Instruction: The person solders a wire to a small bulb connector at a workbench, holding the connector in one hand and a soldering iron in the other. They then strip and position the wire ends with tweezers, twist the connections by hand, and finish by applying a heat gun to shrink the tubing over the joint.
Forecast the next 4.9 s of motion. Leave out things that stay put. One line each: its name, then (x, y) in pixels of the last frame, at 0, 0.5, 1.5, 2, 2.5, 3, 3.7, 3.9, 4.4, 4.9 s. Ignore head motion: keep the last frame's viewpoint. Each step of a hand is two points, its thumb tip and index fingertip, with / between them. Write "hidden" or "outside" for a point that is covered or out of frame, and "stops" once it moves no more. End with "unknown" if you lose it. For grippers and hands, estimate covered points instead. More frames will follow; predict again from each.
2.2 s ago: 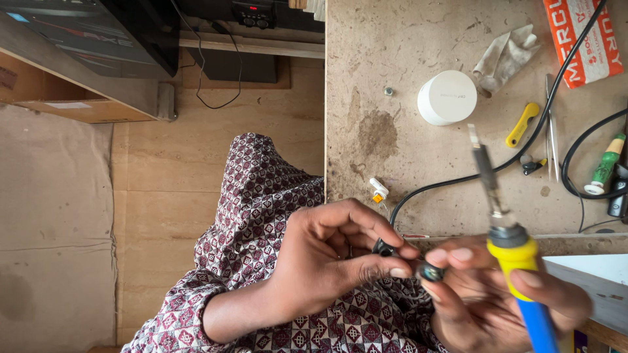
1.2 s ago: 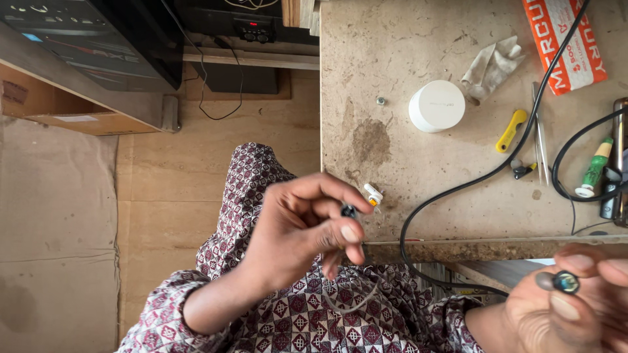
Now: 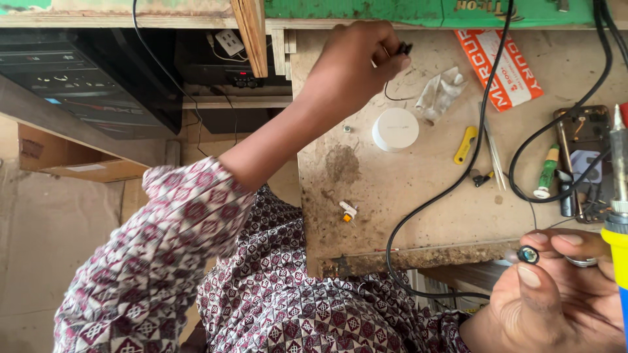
blue and yellow soldering iron: (620, 243) (584, 197) hidden hidden hidden hidden hidden hidden hidden hidden
black earbud shell with yellow sleeve and short wire: (404, 49) (402, 56) (398, 74) stops
small round black earbud speaker piece: (527, 255) (488, 212) (349, 207) (328, 237) (334, 238) (351, 234) (364, 222) (369, 226) (383, 233) (389, 238)
long metal tweezers: (494, 149) (494, 149) (494, 149) (494, 149) (494, 149) (494, 149) (494, 149) (494, 149) (506, 159) (589, 226)
left hand: (403, 65)/(390, 61) (416, 107)/(425, 101) (339, 214)/(342, 202) (317, 243)/(321, 234) (323, 242)/(327, 234) (338, 238)/(342, 227) (354, 224)/(360, 213) (359, 228)/(365, 218) (370, 236)/(380, 224) (372, 240)/(385, 228)
right hand: (532, 260)/(583, 245) (494, 226)/(587, 218) outside unknown

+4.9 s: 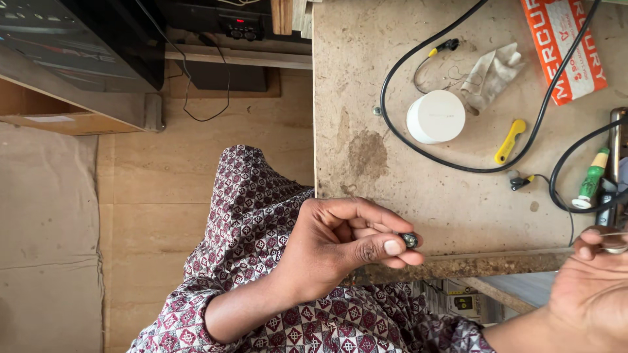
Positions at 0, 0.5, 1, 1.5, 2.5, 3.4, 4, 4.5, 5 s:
small round black earbud speaker piece: (409, 240) (414, 249) (417, 254) (415, 250) (412, 251) (415, 253) (414, 254) (409, 255) (401, 244)
long metal tweezers: (610, 234) (535, 293) (509, 292) (492, 298) (496, 302) (507, 295) (504, 294) (503, 285) (458, 292)
left hand: (391, 241)/(404, 228) (394, 247)/(413, 237) (396, 248)/(404, 240) (395, 247)/(401, 239) (394, 246)/(394, 239) (393, 251)/(395, 246) (391, 251)/(394, 249) (391, 253)/(392, 250) (385, 244)/(383, 238)
right hand: outside/(622, 248) (494, 269)/(519, 274) (480, 271)/(511, 272) (442, 272)/(418, 249) (462, 274)/(456, 273) (470, 277)/(513, 278) (466, 277)/(508, 270) (450, 268)/(483, 266) (425, 280)/(471, 285)

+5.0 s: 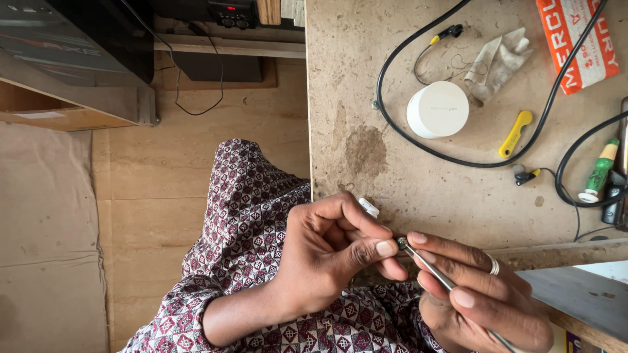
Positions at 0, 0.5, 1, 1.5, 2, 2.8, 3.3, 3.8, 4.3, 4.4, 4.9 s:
long metal tweezers: (461, 299) (494, 294) (460, 296) (478, 302) (496, 303) (470, 305) (479, 304) (488, 304) (479, 307) (474, 306) (516, 294)
left hand: (385, 242)/(383, 236) (383, 242)/(381, 236) (382, 241)/(379, 235) (382, 243)/(380, 237) (386, 250)/(374, 239) (378, 240)/(323, 257) (381, 240)/(327, 252) (379, 239)/(325, 251) (385, 245)/(329, 264) (382, 243)/(327, 261) (397, 252)/(362, 264)
right hand: (426, 279)/(474, 285) (444, 264)/(487, 262) (424, 279)/(465, 282) (413, 286)/(444, 275) (440, 277)/(463, 266) (416, 261)/(456, 267) (419, 255)/(458, 260) (429, 258)/(474, 265) (402, 257)/(453, 267) (408, 252)/(455, 264) (452, 260)/(500, 257)

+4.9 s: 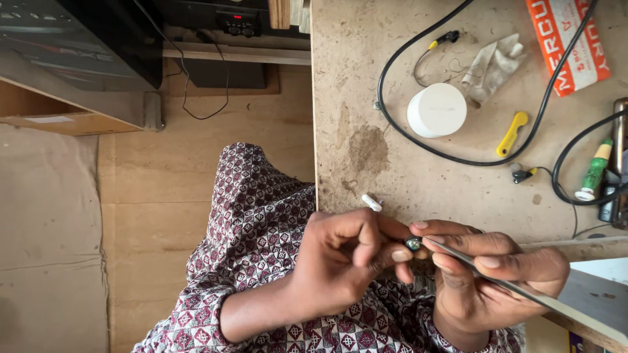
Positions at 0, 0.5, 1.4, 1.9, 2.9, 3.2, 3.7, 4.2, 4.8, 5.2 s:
small round black earbud speaker piece: (413, 243) (406, 243) (403, 241) (407, 241) (399, 242) (398, 243) (402, 245) (399, 241) (397, 237) (395, 238)
long metal tweezers: (515, 288) (508, 295) (475, 298) (461, 300) (448, 300) (463, 295) (507, 286) (465, 289) (456, 296) (454, 297)
left hand: (399, 248)/(365, 260) (400, 254)/(405, 232) (393, 250)/(400, 233) (398, 258)/(402, 235) (396, 254)/(397, 235) (394, 254)/(393, 239) (395, 254)/(399, 242) (392, 247)/(390, 237) (387, 245)/(389, 226) (392, 249)/(386, 236)
right hand: (453, 255)/(499, 253) (463, 264)/(502, 264) (427, 266)/(451, 258) (430, 263)/(449, 260) (418, 258)/(439, 255) (420, 255)/(449, 256) (430, 246)/(450, 253) (429, 254)/(447, 246) (426, 274)/(438, 255) (421, 267)/(433, 253)

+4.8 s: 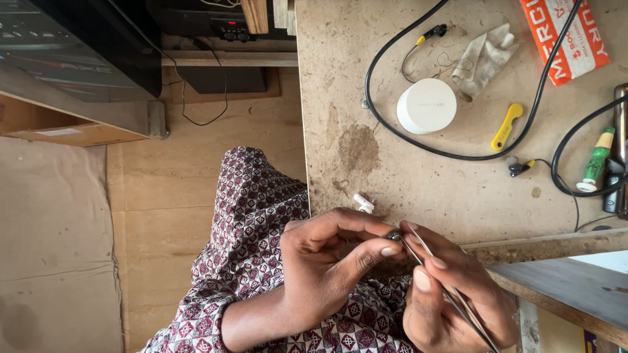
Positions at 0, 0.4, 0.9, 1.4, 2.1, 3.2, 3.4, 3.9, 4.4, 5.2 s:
small round black earbud speaker piece: (394, 235) (391, 236) (387, 244) (385, 241) (388, 245) (384, 247) (384, 249) (382, 242) (379, 234) (383, 233)
long metal tweezers: (453, 294) (451, 294) (445, 298) (494, 289) (506, 267) (497, 248) (504, 238) (491, 243) (491, 293) (453, 304)
left hand: (384, 244)/(385, 224) (388, 248)/(383, 235) (386, 253)/(369, 249) (380, 252)/(368, 251) (377, 258)/(373, 256) (376, 256)/(369, 258) (376, 257)/(370, 259) (372, 252)/(373, 249) (369, 238)/(371, 233) (374, 241)/(377, 232)
right hand: (423, 272)/(434, 253) (418, 265)/(429, 251) (413, 259)/(420, 254) (415, 247)/(416, 250) (424, 249)/(419, 248) (411, 249)/(409, 245) (409, 250)/(406, 243) (409, 246)/(406, 238) (439, 249)/(444, 242) (420, 250)/(431, 259)

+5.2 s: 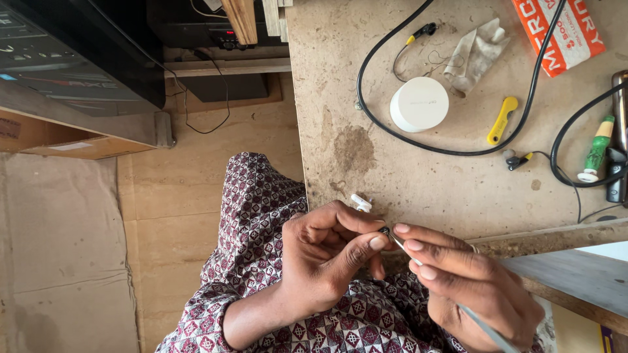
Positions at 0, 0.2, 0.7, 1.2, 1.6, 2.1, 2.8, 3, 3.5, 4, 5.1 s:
small round black earbud speaker piece: (384, 231) (383, 233) (377, 229) (375, 227) (375, 230) (376, 228) (374, 226) (373, 224) (372, 224) (371, 225) (373, 219)
long metal tweezers: (454, 299) (443, 306) (444, 298) (463, 291) (469, 284) (456, 296) (469, 282) (470, 282) (465, 290) (457, 293) (463, 281)
left hand: (375, 240)/(378, 231) (373, 241)/(376, 232) (366, 236)/(368, 231) (364, 230)/(364, 231) (363, 229)/(365, 231) (367, 232)/(368, 231) (362, 227)/(362, 229) (361, 225)/(362, 228) (359, 223)/(362, 227) (358, 218)/(361, 223) (361, 211)/(364, 215)
right hand: (420, 247)/(430, 255) (408, 268)/(416, 268) (406, 263)/(409, 260) (407, 239)/(416, 248) (420, 238)/(429, 246) (413, 251)/(422, 256) (405, 235)/(412, 247) (406, 224)/(417, 242) (405, 231)/(416, 248) (393, 236)/(413, 246) (406, 228)/(419, 239)

